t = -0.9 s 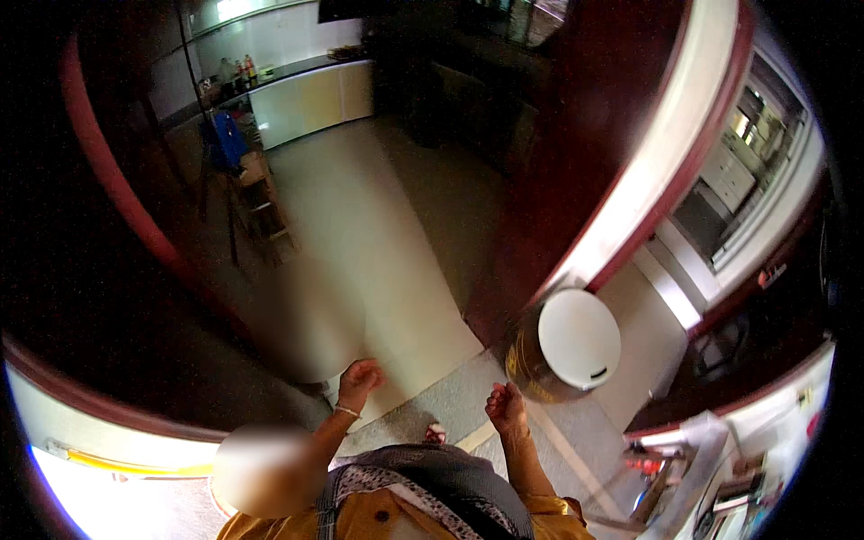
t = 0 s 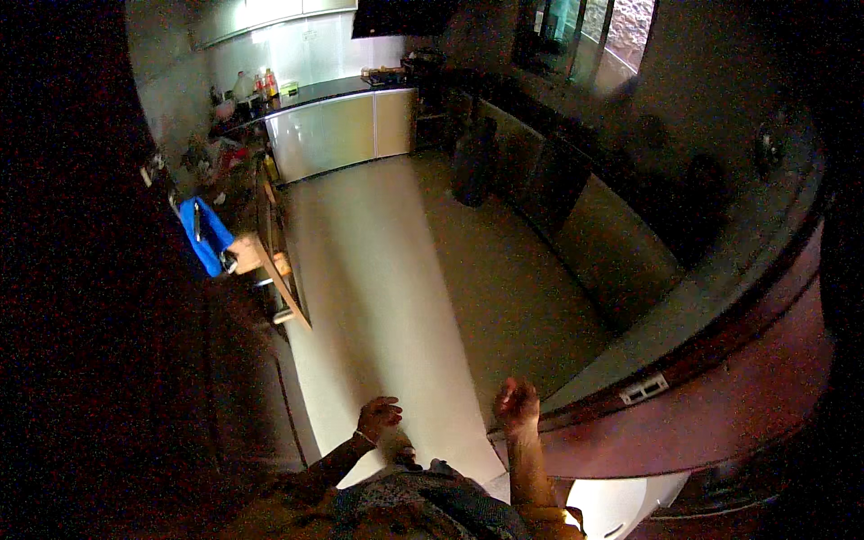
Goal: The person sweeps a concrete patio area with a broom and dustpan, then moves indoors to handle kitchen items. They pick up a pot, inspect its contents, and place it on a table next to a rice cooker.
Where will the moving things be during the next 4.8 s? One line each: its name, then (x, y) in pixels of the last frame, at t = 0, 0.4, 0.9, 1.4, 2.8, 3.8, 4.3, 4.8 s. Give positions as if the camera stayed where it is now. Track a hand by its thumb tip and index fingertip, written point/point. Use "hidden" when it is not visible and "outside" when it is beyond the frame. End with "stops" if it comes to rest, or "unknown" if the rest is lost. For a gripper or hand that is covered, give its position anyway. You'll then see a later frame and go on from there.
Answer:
left hand: (396, 411)/(397, 401) (440, 345)/(443, 339) (432, 266)/(432, 267) (469, 204)/(470, 204) (549, 177)/(550, 180) (562, 185)/(563, 189) (562, 191)/(565, 192) (560, 200)/(561, 199)
right hand: (526, 381)/(514, 386) (508, 314)/(496, 315) (516, 237)/(509, 237) (547, 197)/(540, 198) (606, 144)/(600, 140) (653, 166)/(650, 168) (661, 167)/(658, 168) (659, 170)/(655, 171)

